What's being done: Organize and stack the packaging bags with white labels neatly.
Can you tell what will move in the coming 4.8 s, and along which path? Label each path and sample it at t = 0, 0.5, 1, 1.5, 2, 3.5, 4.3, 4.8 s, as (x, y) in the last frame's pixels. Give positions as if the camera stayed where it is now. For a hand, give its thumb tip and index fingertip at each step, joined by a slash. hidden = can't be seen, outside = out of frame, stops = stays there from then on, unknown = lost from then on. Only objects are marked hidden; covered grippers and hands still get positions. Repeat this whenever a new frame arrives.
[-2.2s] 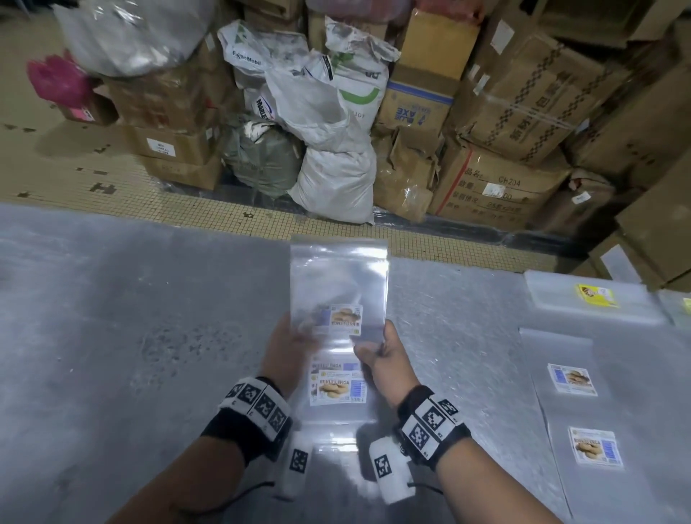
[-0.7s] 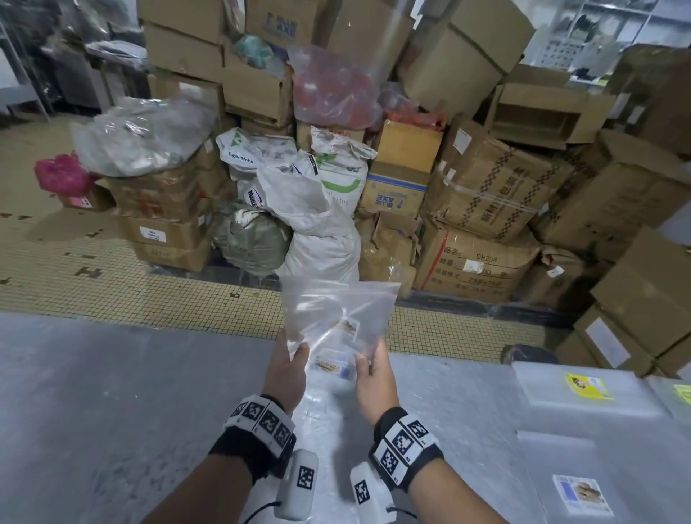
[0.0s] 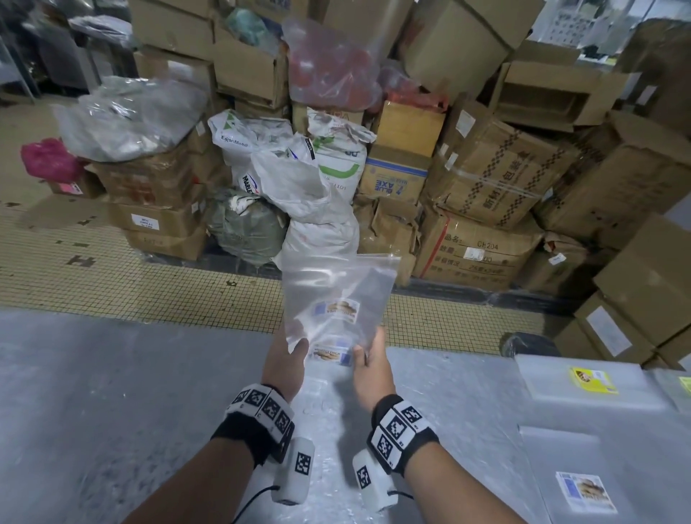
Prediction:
stack of clear bags with white labels: (336, 328) (335, 322) (334, 333) (351, 430) outside outside outside outside
left hand: (303, 338)/(296, 321) (301, 332)/(305, 322) (304, 335)/(309, 329) (326, 448)/(330, 441) outside/(531, 521) outside outside outside
right hand: (356, 345)/(362, 320) (360, 339)/(352, 325) (358, 350)/(351, 332) (391, 448)/(376, 443) outside outside outside outside

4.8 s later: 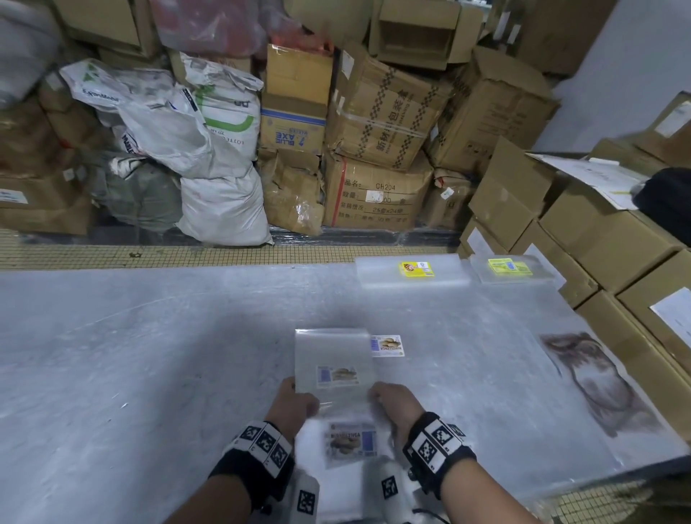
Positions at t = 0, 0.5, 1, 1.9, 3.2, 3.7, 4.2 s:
stack of clear bags with white labels: (341, 408) (351, 392) (388, 377) (387, 371) (368, 376) (367, 378) (366, 320)
left hand: (311, 410)/(312, 392) (334, 392)/(319, 363) (369, 373)/(349, 348) (367, 362)/(362, 337) (348, 375)/(342, 350) (356, 386)/(339, 350) (355, 314)/(343, 296)
right hand: (370, 398)/(363, 403) (376, 384)/(372, 365) (412, 366)/(411, 359) (406, 372)/(405, 358) (390, 378)/(379, 366) (392, 382)/(377, 353) (380, 318)/(380, 291)

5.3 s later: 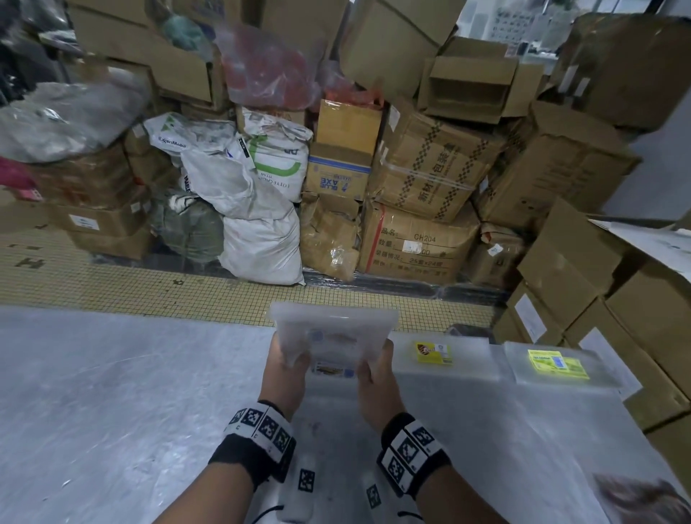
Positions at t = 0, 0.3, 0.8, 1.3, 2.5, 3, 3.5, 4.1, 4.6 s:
stack of clear bags with white labels: (334, 351) (336, 341) (326, 441) (311, 462) (314, 460) (327, 473) (326, 469) (319, 412) (319, 406)
left hand: (306, 352)/(306, 331) (308, 334)/(308, 318) (296, 441)/(299, 416) (279, 493)/(282, 453) (233, 467)/(240, 471) (260, 452)/(253, 455) (253, 463)/(252, 450) (246, 403)/(246, 392) (248, 394)/(247, 382)
right hand: (361, 356)/(366, 333) (363, 345)/(368, 317) (359, 441)/(353, 402) (355, 484)/(353, 489) (383, 489)/(388, 453) (399, 493)/(398, 457) (401, 472)/(395, 447) (387, 414)/(382, 401) (398, 404)/(399, 385)

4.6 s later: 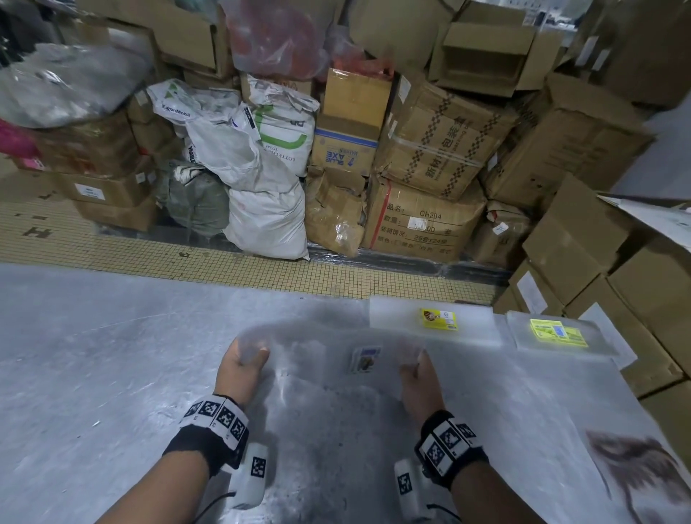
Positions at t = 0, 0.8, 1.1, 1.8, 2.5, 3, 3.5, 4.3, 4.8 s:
stack of clear bags with white labels: (330, 362) (329, 365) (330, 368) (326, 442) (319, 456) (317, 449) (323, 442) (329, 442) (330, 445)
left hand: (264, 348)/(263, 338) (267, 351)/(264, 343) (266, 352)/(269, 351) (250, 437)/(244, 393) outside/(223, 439) outside/(212, 449) (250, 506)/(225, 426) (263, 437)/(246, 408) (266, 449)/(245, 413)
right hand: (405, 362)/(406, 346) (400, 365)/(396, 361) (404, 372)/(408, 376) (407, 424)/(400, 409) (404, 417)/(411, 419) (322, 390)/(322, 371) (329, 394)/(322, 383) (422, 428)/(413, 426) (415, 436)/(405, 431)

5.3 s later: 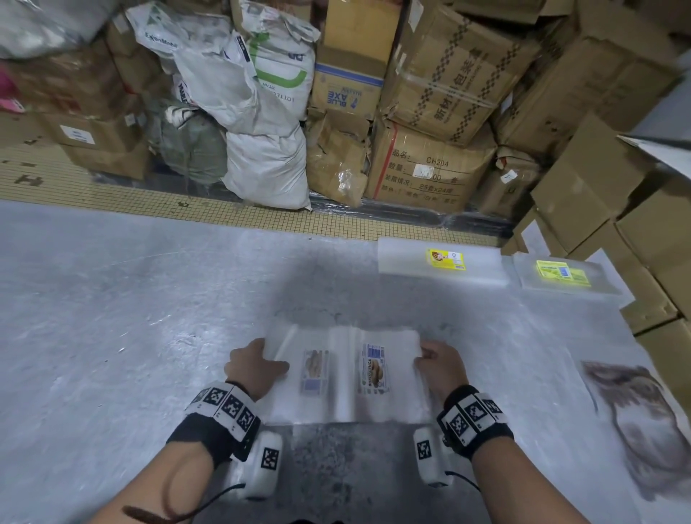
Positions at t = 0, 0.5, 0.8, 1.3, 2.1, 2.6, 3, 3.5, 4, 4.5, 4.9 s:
stack of clear bags with white labels: (342, 374) (340, 382) (317, 380) (258, 378) (241, 332) (252, 299) (232, 368) (233, 374) (244, 272) (265, 272) (264, 280)
left hand: (290, 367)/(274, 356) (267, 369)/(270, 344) (239, 366)/(250, 340) (180, 365)/(190, 343) (184, 279)/(199, 268) (175, 266)/(184, 271) (161, 349)/(168, 336) (159, 367)/(164, 361) (166, 260)/(148, 279) (190, 272)/(191, 262) (201, 274)/(193, 270)
right hand: (421, 368)/(412, 363) (419, 370)/(405, 355) (404, 372)/(403, 362) (325, 374)/(333, 358) (288, 345)/(302, 334) (338, 309)/(288, 316) (290, 368)/(292, 358) (300, 379)/(296, 360) (321, 286)/(321, 283) (322, 290)/(320, 280) (327, 296)/(333, 299)

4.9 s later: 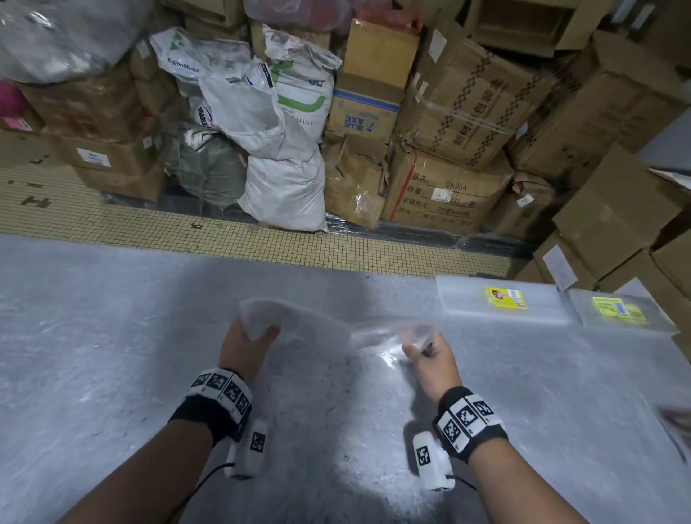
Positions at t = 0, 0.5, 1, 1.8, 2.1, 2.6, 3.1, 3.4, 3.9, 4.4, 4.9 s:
stack of clear bags with white labels: (341, 328) (341, 326) (340, 327) (333, 364) (333, 366) (343, 352) (362, 301) (361, 299) (348, 297) (331, 295) (331, 294)
left hand: (276, 324)/(266, 319) (274, 327)/(264, 335) (270, 327)/(267, 340) (266, 357)/(261, 361) (261, 366)/(260, 357) (270, 360)/(273, 343) (299, 304)/(301, 294) (299, 301)/(299, 289) (285, 300)/(283, 286) (269, 295)/(263, 283) (266, 299)/(250, 269)
right hand: (405, 344)/(415, 349) (403, 346)/(408, 346) (403, 341)/(400, 344) (399, 380)/(397, 371) (398, 380)/(397, 375) (409, 360)/(415, 352) (418, 316)/(419, 319) (415, 311)/(418, 312) (403, 309)/(402, 310) (391, 305)/(391, 307) (390, 299)/(398, 299)

